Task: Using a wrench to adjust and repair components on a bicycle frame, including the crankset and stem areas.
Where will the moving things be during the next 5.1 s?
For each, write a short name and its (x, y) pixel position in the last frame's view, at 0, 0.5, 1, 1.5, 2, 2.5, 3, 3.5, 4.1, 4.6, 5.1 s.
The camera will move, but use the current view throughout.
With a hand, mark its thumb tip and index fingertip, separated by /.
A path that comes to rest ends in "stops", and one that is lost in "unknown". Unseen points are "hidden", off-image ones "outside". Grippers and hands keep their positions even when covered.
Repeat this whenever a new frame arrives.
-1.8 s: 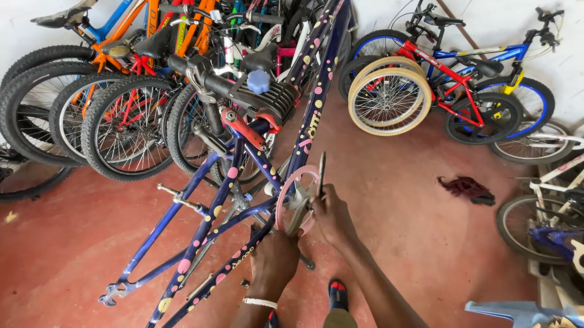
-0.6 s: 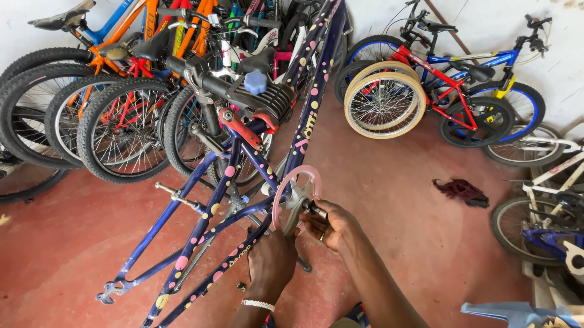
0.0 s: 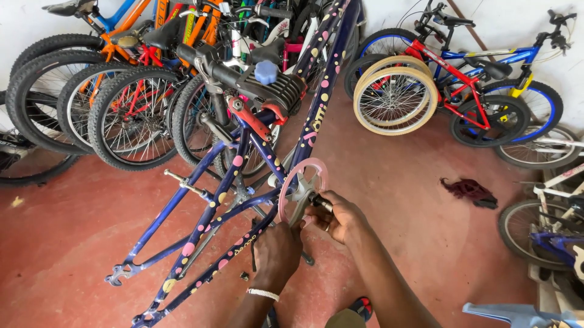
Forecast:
metal crank puller wrench with black handle: (322, 203) (303, 211) (325, 213) (319, 223) (331, 217) (324, 203) (315, 192) (318, 194) (313, 191) (314, 194) (329, 192)
left hand: (299, 225)/(286, 245) (302, 229)/(292, 238) (295, 240)/(289, 235) (292, 238)/(284, 234) (293, 241)/(285, 236) (298, 209)/(276, 220) (289, 200)/(269, 207) (291, 201)/(272, 212) (294, 204)/(280, 218) (302, 213)/(288, 227) (320, 209)/(303, 221)
right hand: (324, 192)/(318, 198) (322, 213)/(313, 203) (328, 221)/(331, 207) (319, 231)/(318, 216) (325, 225)/(324, 214) (321, 202)/(313, 199) (311, 197)/(310, 186) (315, 200)/(314, 188) (308, 198)/(309, 185) (309, 201)/(314, 190) (324, 198)/(329, 190)

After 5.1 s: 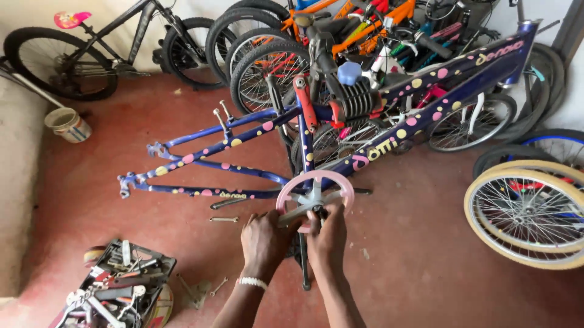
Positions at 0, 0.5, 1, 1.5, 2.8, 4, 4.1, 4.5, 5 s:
metal crank puller wrench with black handle: (319, 213) (325, 228) (315, 232) (313, 229) (322, 236) (325, 238) (322, 238) (317, 238) (322, 240)
left hand: (300, 220)/(282, 223) (314, 235)/(284, 241) (303, 264)/(288, 231) (306, 264)/(285, 241) (336, 257)/(290, 225) (335, 260)/(296, 229) (335, 261)/(294, 230) (333, 262)/(296, 230) (332, 262)/(299, 235)
right hand: (311, 215)/(320, 212) (314, 226)/(330, 220) (309, 230)/(325, 227) (304, 228)/(322, 228) (332, 254)/(323, 237) (338, 235)/(324, 228) (333, 242)/(326, 231) (318, 250)/(312, 241) (333, 257)/(321, 239)

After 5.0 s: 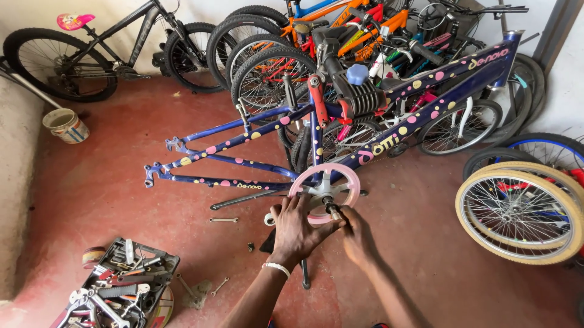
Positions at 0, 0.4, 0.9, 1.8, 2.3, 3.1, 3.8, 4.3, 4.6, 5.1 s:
right hand: (343, 227)/(333, 210) (342, 202)/(341, 205) (337, 191)/(335, 197) (334, 211)/(331, 208) (330, 214)/(329, 210) (332, 216)/(326, 214) (336, 205)/(335, 205) (337, 200)/(342, 201) stops

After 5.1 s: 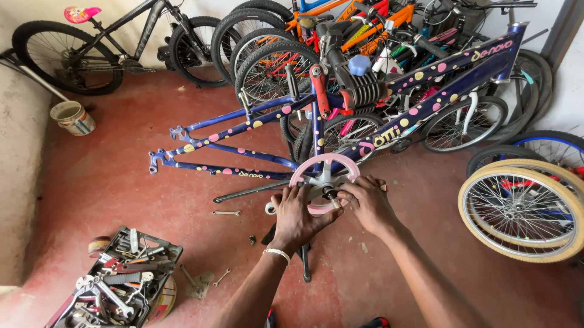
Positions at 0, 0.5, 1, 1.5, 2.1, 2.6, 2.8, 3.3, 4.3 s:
right hand: (337, 195)/(342, 197) (337, 194)/(342, 196) (335, 196)/(337, 201) (333, 199)/(322, 205) (341, 190)/(341, 193) (337, 197)/(339, 198) (339, 209)/(332, 202) (339, 217)/(333, 207) (349, 197)/(348, 197)

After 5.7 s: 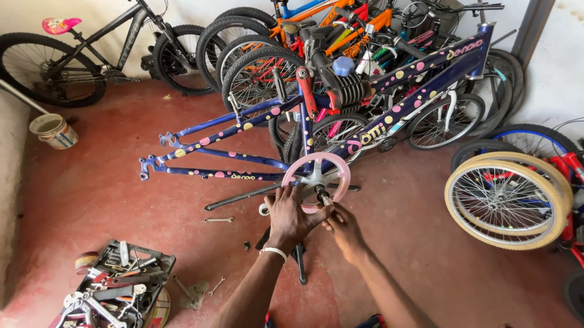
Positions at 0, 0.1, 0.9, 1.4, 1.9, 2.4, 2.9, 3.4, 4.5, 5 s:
right hand: (326, 215)/(322, 210) (335, 206)/(332, 205) (339, 187)/(336, 186) (335, 185)/(332, 187) (335, 191)/(335, 191) (322, 213)/(317, 201) (318, 207)/(311, 213) (337, 194)/(333, 193) (321, 209)/(311, 209) (336, 182)/(337, 181)

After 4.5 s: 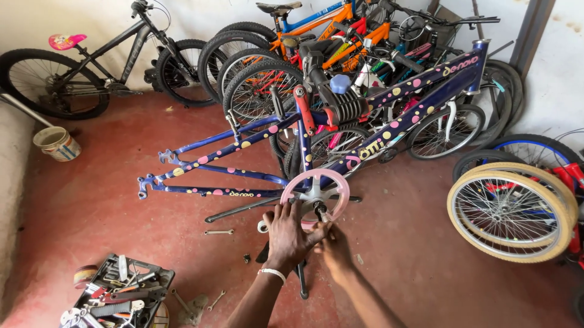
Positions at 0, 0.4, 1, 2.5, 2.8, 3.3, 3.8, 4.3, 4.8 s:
right hand: (322, 225)/(312, 225) (337, 198)/(338, 198) (338, 203)/(338, 204) (339, 210)/(338, 208) (339, 204)/(341, 206) (329, 220)/(325, 220) (324, 226)/(319, 224) (325, 229)/(317, 227) (336, 224)/(334, 218)

